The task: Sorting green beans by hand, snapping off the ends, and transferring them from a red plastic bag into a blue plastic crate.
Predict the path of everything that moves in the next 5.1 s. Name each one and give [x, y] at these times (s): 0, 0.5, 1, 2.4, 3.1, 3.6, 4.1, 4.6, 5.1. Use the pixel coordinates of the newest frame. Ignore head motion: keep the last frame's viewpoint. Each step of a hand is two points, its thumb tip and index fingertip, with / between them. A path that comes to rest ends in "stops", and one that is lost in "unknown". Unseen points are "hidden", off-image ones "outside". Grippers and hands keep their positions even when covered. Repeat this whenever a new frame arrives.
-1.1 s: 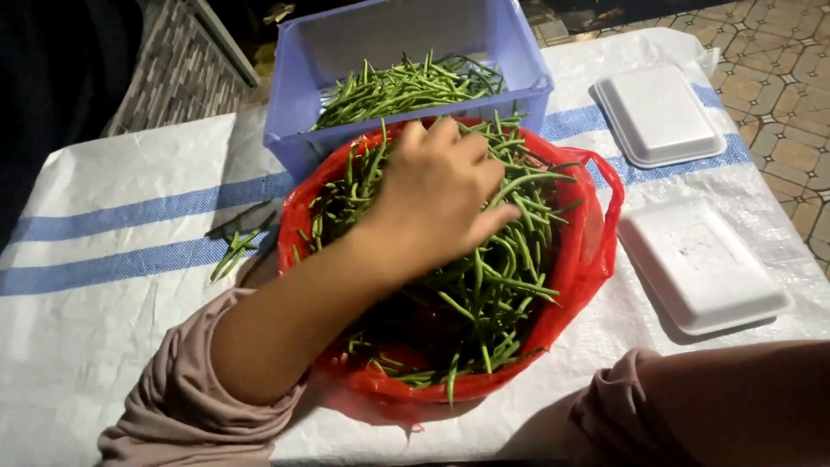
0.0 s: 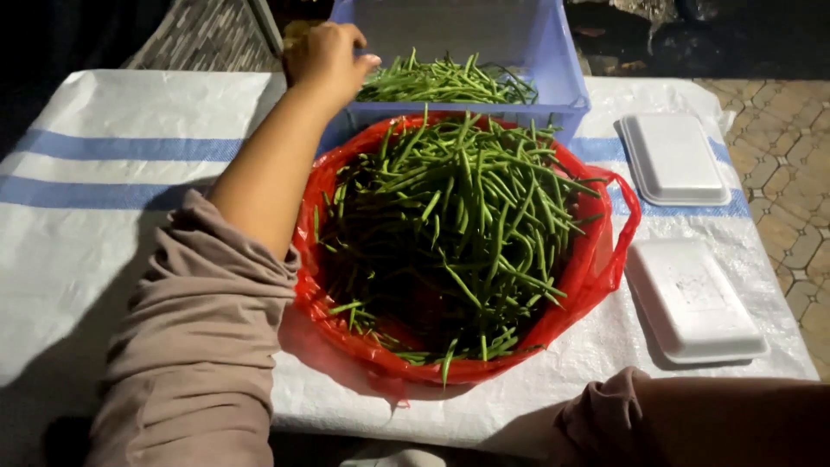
long green bean: hidden hidden hidden hidden hidden hidden [505, 157] [483, 152] [438, 193]
left hand: [378, 60]/[365, 53] [397, 134]/[383, 143] [433, 215]/[410, 212] [386, 106]/[378, 128] [401, 134]/[399, 120] [398, 147]/[394, 149] [441, 182]/[443, 168] [427, 185]/[442, 174] [389, 218]/[394, 199]

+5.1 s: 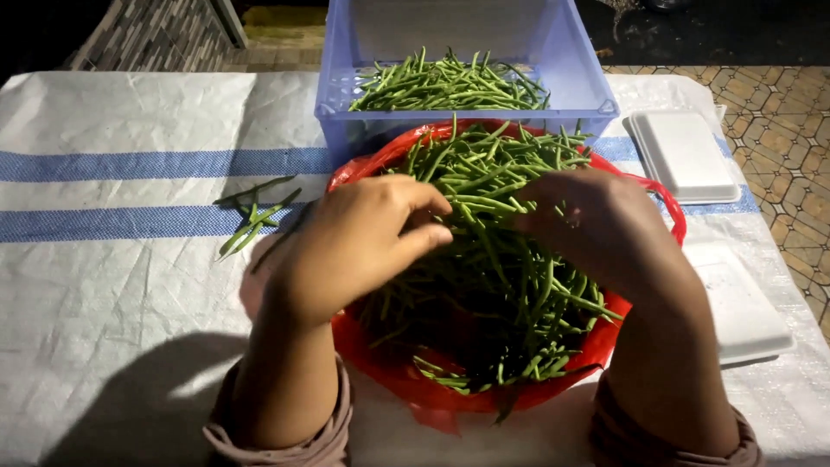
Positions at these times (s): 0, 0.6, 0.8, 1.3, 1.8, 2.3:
long green bean: [490, 204] [537, 160] [536, 161] [541, 160] [440, 83] hidden
left hand: [447, 235]/[445, 212] [427, 194]/[433, 159] [448, 200]/[450, 157] [463, 168]/[454, 164] [399, 85]/[388, 103] [427, 87]/[424, 79]
right hand: [525, 220]/[523, 196] [641, 176]/[634, 165] [641, 181]/[636, 162] [652, 173]/[645, 161] [813, 133]/[824, 107] outside

